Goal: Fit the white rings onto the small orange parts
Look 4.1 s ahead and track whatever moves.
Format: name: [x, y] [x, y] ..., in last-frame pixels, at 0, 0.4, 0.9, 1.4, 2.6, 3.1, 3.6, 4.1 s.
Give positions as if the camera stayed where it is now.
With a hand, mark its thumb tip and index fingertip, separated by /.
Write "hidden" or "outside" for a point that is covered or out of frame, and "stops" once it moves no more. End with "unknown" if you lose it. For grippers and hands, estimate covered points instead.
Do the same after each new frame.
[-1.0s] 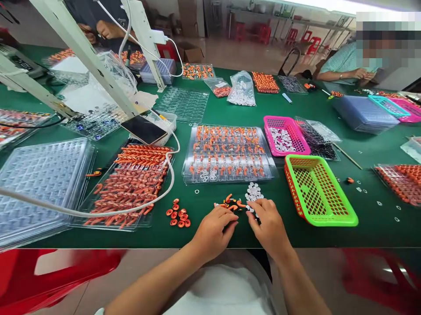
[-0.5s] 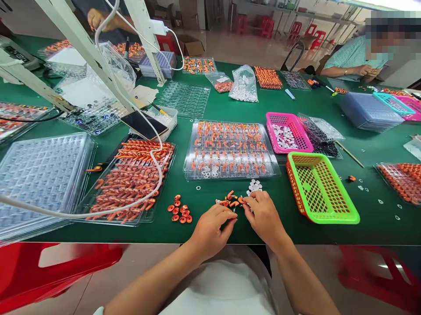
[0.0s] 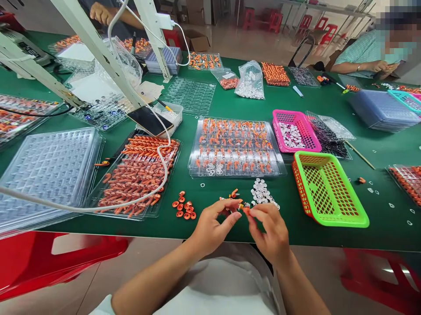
small orange earbud body with stem: [245, 209] [239, 237] [246, 226] [245, 219] [252, 223] [254, 229] [251, 233] [248, 236]
thin white ring: hidden hidden hidden hidden hidden [251, 230] [249, 236] [246, 237]
left hand: [239, 213]/[241, 205] [239, 226]/[242, 229] [247, 233]/[245, 225] [239, 220]/[241, 216] [246, 221]/[250, 220] [257, 227]/[250, 226] [253, 233]/[245, 233] [250, 232]/[243, 237]
right hand: [253, 218]/[249, 214] [253, 238]/[244, 236] [255, 229]/[250, 228] [252, 224]/[249, 225] [251, 222]/[252, 223] [256, 232]/[254, 232] [254, 235]/[251, 234] [251, 237]/[250, 240]

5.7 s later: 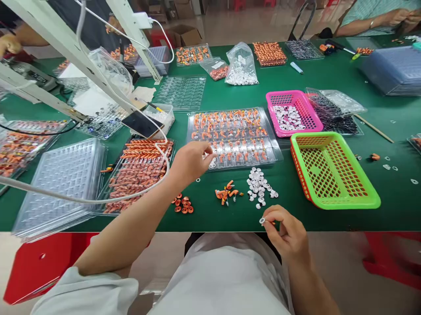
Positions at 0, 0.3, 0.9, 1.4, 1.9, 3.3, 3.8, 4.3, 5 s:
small orange earbud body with stem: [263, 221] [270, 217] [270, 216] [279, 213] [279, 212] [277, 213] [277, 213] [250, 221] [241, 213]
small round orange cap: hidden hidden hidden hidden hidden hidden hidden [249, 205] [233, 203]
left hand: [214, 156]/[212, 157] [251, 197]/[251, 198] [249, 202]/[251, 206] [249, 201]/[251, 206] [253, 203]/[252, 207] [258, 196]/[261, 197] [261, 193]/[262, 198] [254, 204]/[254, 210] [237, 206]/[237, 203]
right hand: [267, 223]/[266, 224] [274, 219]/[274, 220] [273, 218]/[273, 219] [283, 213]/[282, 216] [282, 214]/[282, 216] [280, 216]/[280, 218] [280, 215]/[279, 217] [255, 226]/[251, 226] [243, 216]/[242, 217]

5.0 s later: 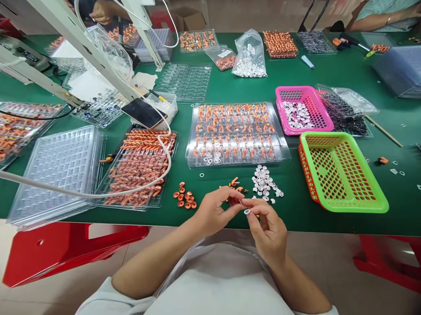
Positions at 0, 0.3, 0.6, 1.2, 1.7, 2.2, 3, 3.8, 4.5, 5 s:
small round orange cap: [239, 201] [243, 207] [243, 208] [242, 208] [243, 207] [241, 210] [243, 210] [243, 211] hidden hidden
left hand: [243, 204]/[244, 202] [243, 210]/[248, 203] [243, 211]/[251, 205] [242, 211]/[251, 206] [243, 210]/[249, 205] [244, 213]/[243, 210] [244, 211]/[248, 211] [247, 210]/[249, 211] [248, 215]/[249, 213] [223, 210]/[223, 209]
right hand: [250, 215]/[249, 216] [255, 207]/[254, 212] [251, 207]/[252, 214] [250, 207]/[251, 213] [250, 208]/[249, 212] [249, 205]/[246, 203] [248, 213]/[244, 204] [250, 210]/[246, 208] [251, 214]/[247, 209] [248, 215]/[244, 213]

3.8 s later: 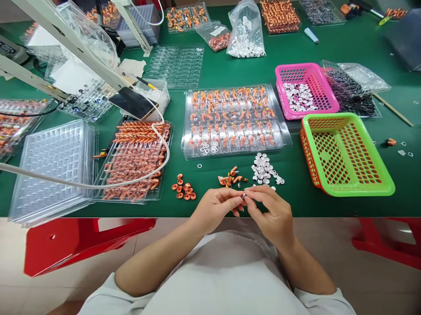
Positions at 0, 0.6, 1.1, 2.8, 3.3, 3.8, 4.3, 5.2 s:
small orange earbud body with stem: [245, 197] [246, 200] [245, 207] [259, 198] [254, 202] [265, 205] [261, 202] [257, 202]
small round orange cap: [242, 199] hidden hidden hidden hidden hidden [250, 192] [245, 190]
left hand: [246, 199]/[249, 199] [247, 203]/[248, 202] [221, 200]/[222, 199] unknown
right hand: [250, 199]/[245, 196] [251, 203]/[247, 197] [248, 204]/[243, 202] [261, 201]/[261, 200] [255, 205]/[256, 203] [270, 197]/[263, 198] [265, 196]/[265, 201] [259, 193]/[260, 201]

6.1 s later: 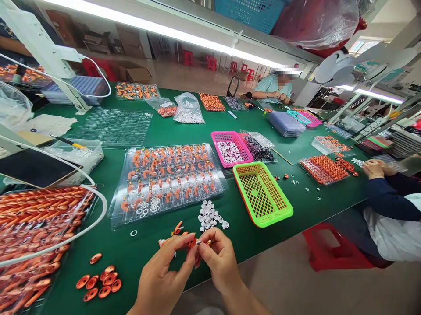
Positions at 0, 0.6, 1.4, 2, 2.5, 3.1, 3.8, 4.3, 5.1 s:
small round orange cap: [192, 242] [196, 245] [195, 247] [194, 249] [195, 249] [194, 248] [196, 248] stops
left hand: [194, 248]/[193, 238] [197, 251]/[200, 240] [197, 251]/[201, 243] [196, 252]/[200, 244] [195, 253]/[200, 244] [195, 251]/[199, 243] [196, 251]/[203, 244] stops
right hand: [200, 244]/[201, 246] [209, 241]/[209, 246] [201, 245]/[202, 252] stops

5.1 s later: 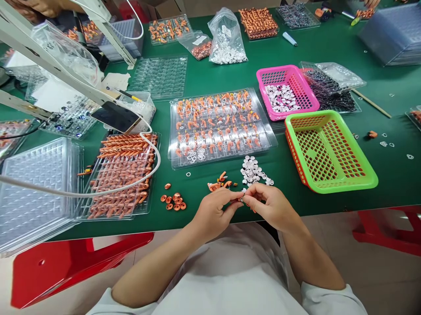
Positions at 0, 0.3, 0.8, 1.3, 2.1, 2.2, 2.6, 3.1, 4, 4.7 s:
small orange earbud body with stem: [242, 199] [242, 200] [241, 199] [239, 199] [238, 198] [238, 197] [241, 206] [242, 219] [239, 198] [238, 199]
small round orange cap: [239, 199] [239, 200] [239, 199] [237, 200] [236, 198] [236, 197] [238, 202] [238, 210] [239, 198] [238, 198]
left hand: [241, 203]/[246, 196] [241, 203]/[246, 196] [240, 202]/[245, 196] [238, 202]/[245, 197] [238, 202]/[242, 194] [237, 201]/[242, 194] [236, 205]/[244, 197] [238, 216]/[245, 206] [235, 195]/[238, 192] [235, 197]/[236, 195]
right hand: [245, 197]/[247, 203] [245, 196]/[248, 203] [243, 197]/[245, 203] [243, 198]/[243, 202] [243, 199]/[240, 200] [243, 200]/[239, 200] [243, 204]/[240, 210] [244, 212]/[242, 223] [239, 204]/[238, 193] [241, 201]/[237, 190]

